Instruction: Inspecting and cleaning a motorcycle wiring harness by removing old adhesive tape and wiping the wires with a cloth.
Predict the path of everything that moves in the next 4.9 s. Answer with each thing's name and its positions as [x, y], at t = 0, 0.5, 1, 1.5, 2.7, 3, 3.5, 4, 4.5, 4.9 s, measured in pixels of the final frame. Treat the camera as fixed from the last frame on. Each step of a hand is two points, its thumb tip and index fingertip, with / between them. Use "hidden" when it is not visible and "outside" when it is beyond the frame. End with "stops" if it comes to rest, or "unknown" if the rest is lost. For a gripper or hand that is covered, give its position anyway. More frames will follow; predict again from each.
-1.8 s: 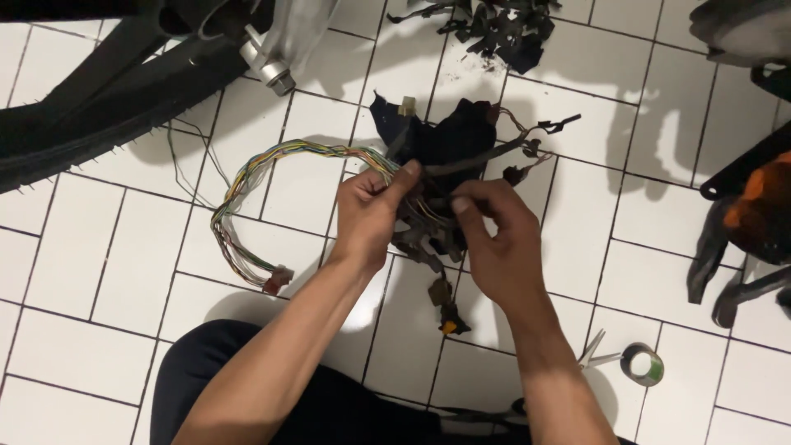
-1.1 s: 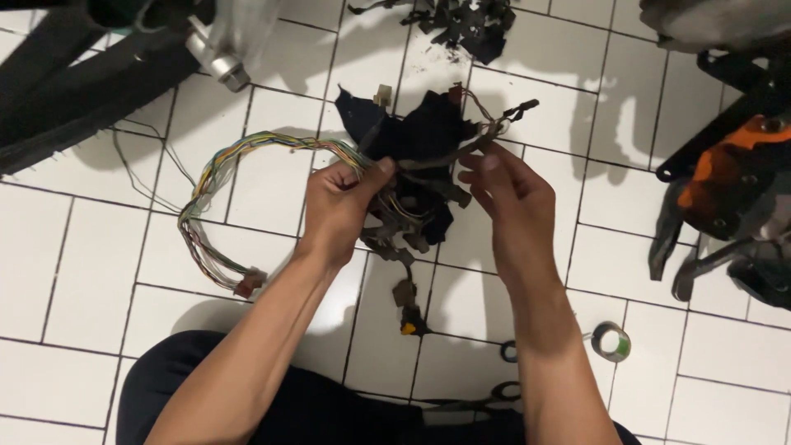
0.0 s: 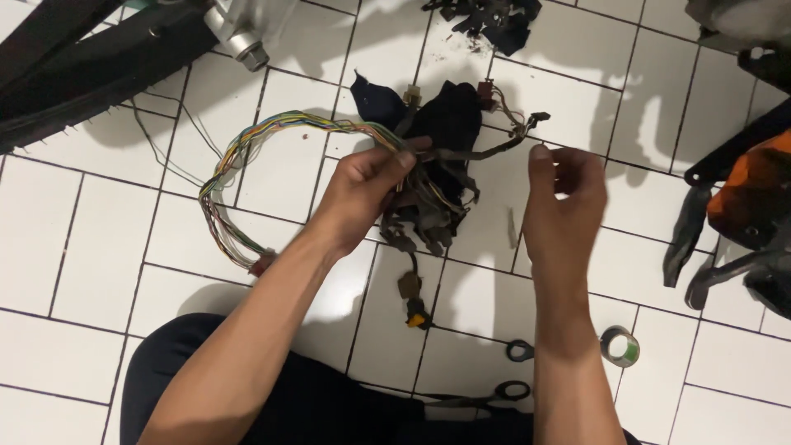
multicolored wiring harness: [410, 156] [414, 159] [405, 148] [398, 144] [409, 153] [418, 163] [421, 164] [419, 162] [404, 145] [407, 148]
left hand: [410, 159]/[430, 149] [412, 160]/[430, 157] [404, 150]/[428, 140] [391, 144]/[417, 139] [401, 154]/[419, 147] [423, 190]/[428, 150] [423, 187]/[432, 152] [421, 194]/[431, 150] [408, 180]/[414, 130] [406, 182]/[414, 134]
right hand: [540, 151]/[546, 158] [467, 180]/[470, 176] [453, 192]/[456, 182] [432, 194]/[430, 188] [437, 188]/[446, 178] [467, 175]/[475, 169] [481, 166]/[483, 162] [479, 176]/[478, 172] [473, 217]/[457, 176] [492, 178]/[477, 166]

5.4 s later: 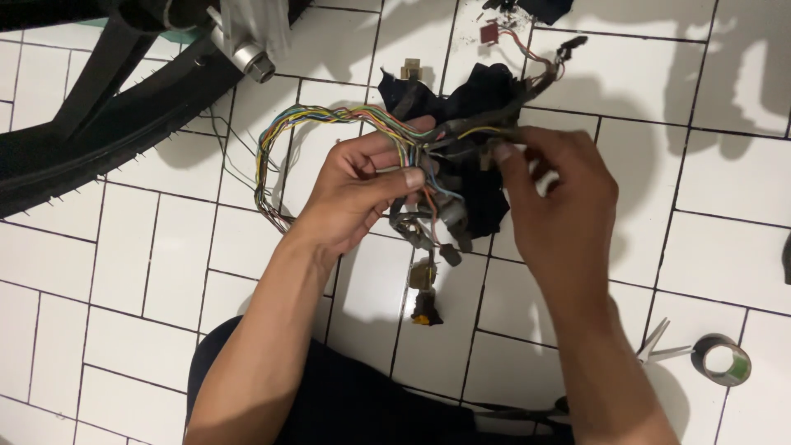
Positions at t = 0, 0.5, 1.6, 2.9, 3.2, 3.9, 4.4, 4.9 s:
left hand: [418, 179]/[430, 130] [423, 162]/[423, 121] [426, 167]/[428, 168] [427, 177]/[428, 168] [422, 163]/[425, 153] [407, 158]/[410, 143] [409, 161]/[412, 148] [419, 180]/[437, 135]
right hand: [507, 150]/[515, 134] [474, 180]/[473, 154] [467, 190]/[467, 178] [453, 194]/[455, 174] [466, 181]/[476, 161] [477, 207]/[452, 172] [477, 196]/[452, 168] [473, 181]/[475, 178]

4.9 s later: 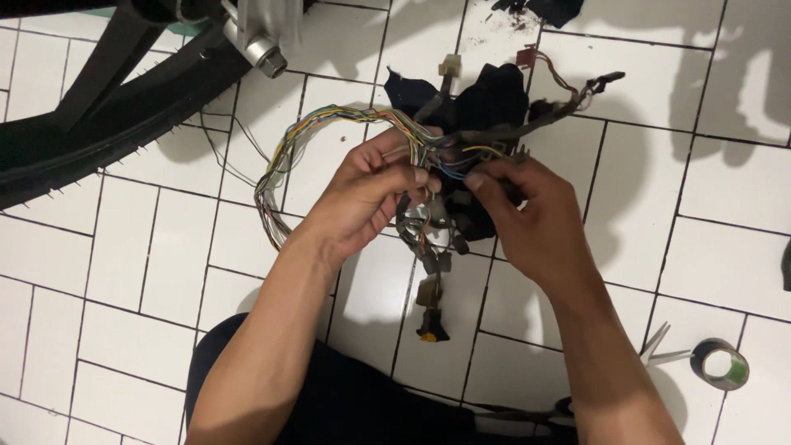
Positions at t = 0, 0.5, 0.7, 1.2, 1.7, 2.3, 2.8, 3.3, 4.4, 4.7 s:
multicolored wiring harness: [425, 143] [432, 147] [432, 147] [434, 146] [417, 123] [375, 81] [439, 113] [424, 60] [412, 89] [412, 99]
dark cloth with round white patch: [484, 109] [484, 109] [484, 109] [484, 109] [479, 153] [457, 140] [531, 105] [399, 143] [422, 159] [431, 158]
left hand: [420, 180]/[438, 135] [430, 188]/[444, 139] [431, 185]/[445, 135] [425, 181]/[436, 153] [414, 153]/[421, 119] [427, 168]/[433, 132] [430, 149]/[432, 110] [450, 165]/[445, 124] [405, 118]/[427, 117] [405, 124]/[332, 84]
right hand: [474, 181]/[476, 179] [483, 174]/[481, 184] [483, 173]/[483, 183] [489, 174]/[489, 149] [488, 207]/[504, 171] [401, 66]/[439, 44] [748, 6]/outside [443, 122]/[453, 107] [446, 136]/[461, 137] [443, 135]/[468, 139]

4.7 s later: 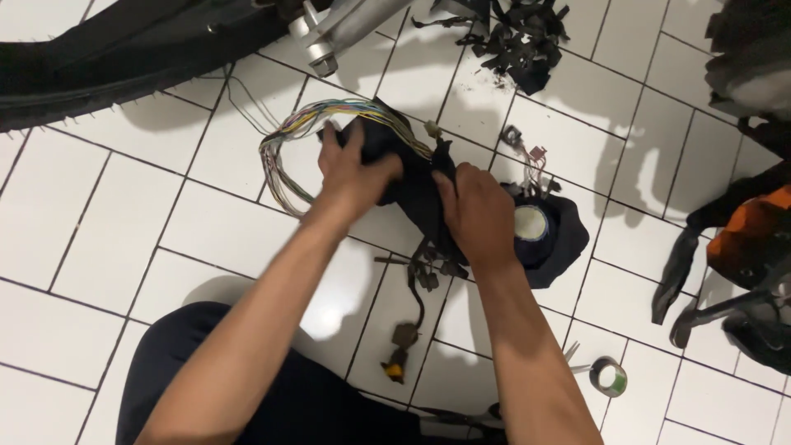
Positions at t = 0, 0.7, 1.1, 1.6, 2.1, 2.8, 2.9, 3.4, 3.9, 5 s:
multicolored wiring harness: [418, 146] [410, 153] [419, 169] [423, 168] [419, 179] [423, 174] [421, 174] [407, 188] [411, 194] [447, 188]
dark cloth with round white patch: [433, 198] [477, 210] [530, 228] [519, 253] [518, 266] [486, 206] [482, 206] [473, 211] [542, 259] [542, 259]
left hand: [396, 163]/[340, 111] [391, 135]/[385, 149] [365, 113]/[369, 124] [402, 157]/[369, 131] [406, 168]/[396, 148] [414, 153]/[432, 176] [410, 149]/[431, 171] [386, 139]/[404, 155] [384, 137]/[403, 164] [442, 178]/[429, 165]
right hand: [438, 181]/[457, 188] [441, 195]/[449, 174] [658, 240]/[610, 236] [554, 213]/[535, 228] [541, 242]/[568, 232] [439, 225]/[448, 185] [438, 224]/[449, 188] [460, 221]/[470, 202] [503, 196]/[502, 183] [470, 185]/[462, 180]

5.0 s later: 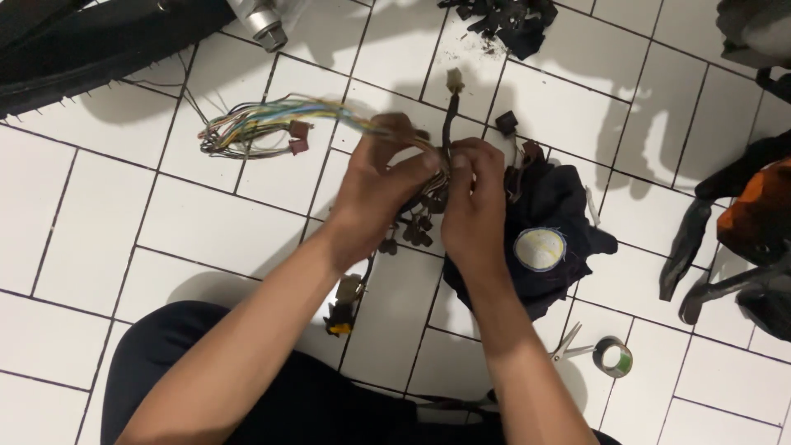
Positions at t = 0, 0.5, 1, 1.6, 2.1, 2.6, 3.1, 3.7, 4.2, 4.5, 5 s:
multicolored wiring harness: [435, 163] [420, 161] [429, 167] [425, 167] [424, 167] [402, 144] [392, 147] [410, 170] [397, 158] [412, 156] [417, 148]
dark cloth with round white patch: [539, 237] [539, 237] [539, 237] [539, 237] [539, 237] [517, 238] [548, 232] [490, 212] [461, 221] [475, 219] [503, 223]
left hand: [428, 153]/[414, 138] [417, 150]/[402, 128] [435, 174]/[442, 160] [436, 177]/[433, 167] [438, 176]/[435, 169] [420, 143]/[427, 127] [412, 132]/[428, 130] [448, 169]/[454, 169] [436, 153]/[445, 154] [452, 153]/[456, 157] [459, 142]/[463, 146]
right hand: [461, 159]/[453, 153] [477, 153]/[481, 124] [504, 144]/[488, 131] [504, 142]/[519, 104] [501, 139]/[523, 147] [582, 183]/[593, 176] [605, 183]/[619, 184] [493, 143]/[487, 140] [476, 165]/[468, 150] [508, 142]/[502, 127] [498, 152]/[493, 141]

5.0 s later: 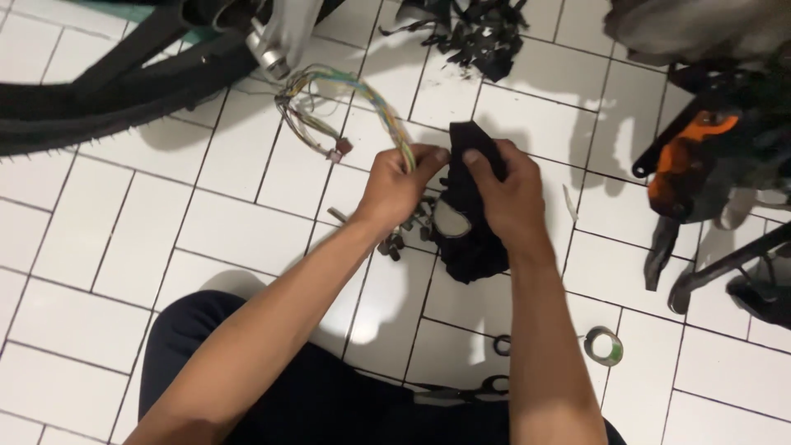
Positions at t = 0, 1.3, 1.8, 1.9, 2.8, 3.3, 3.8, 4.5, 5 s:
multicolored wiring harness: [409, 164] [431, 190] [422, 182] [423, 167] [413, 139] [402, 157] [407, 156] [403, 145] [443, 146]
dark cloth with round white patch: [470, 208] [511, 230] [488, 250] [483, 247] [450, 228] [444, 221] [449, 186] [408, 167] [464, 187]
left hand: [441, 156]/[447, 161] [455, 191]/[463, 189] [450, 180]/[459, 178] [450, 167]/[462, 166] [442, 144]/[451, 150] [435, 163]/[444, 156] [438, 152]/[450, 152] [432, 138]/[447, 140] [448, 175]/[452, 150]
right hand: [465, 155]/[465, 151] [480, 188]/[484, 183] [484, 175]/[482, 169] [471, 170]/[472, 158] [469, 140]/[465, 139] [466, 145]/[466, 136] [488, 111]/[544, 91] [499, 99]/[482, 91] [535, 110]/[533, 96]

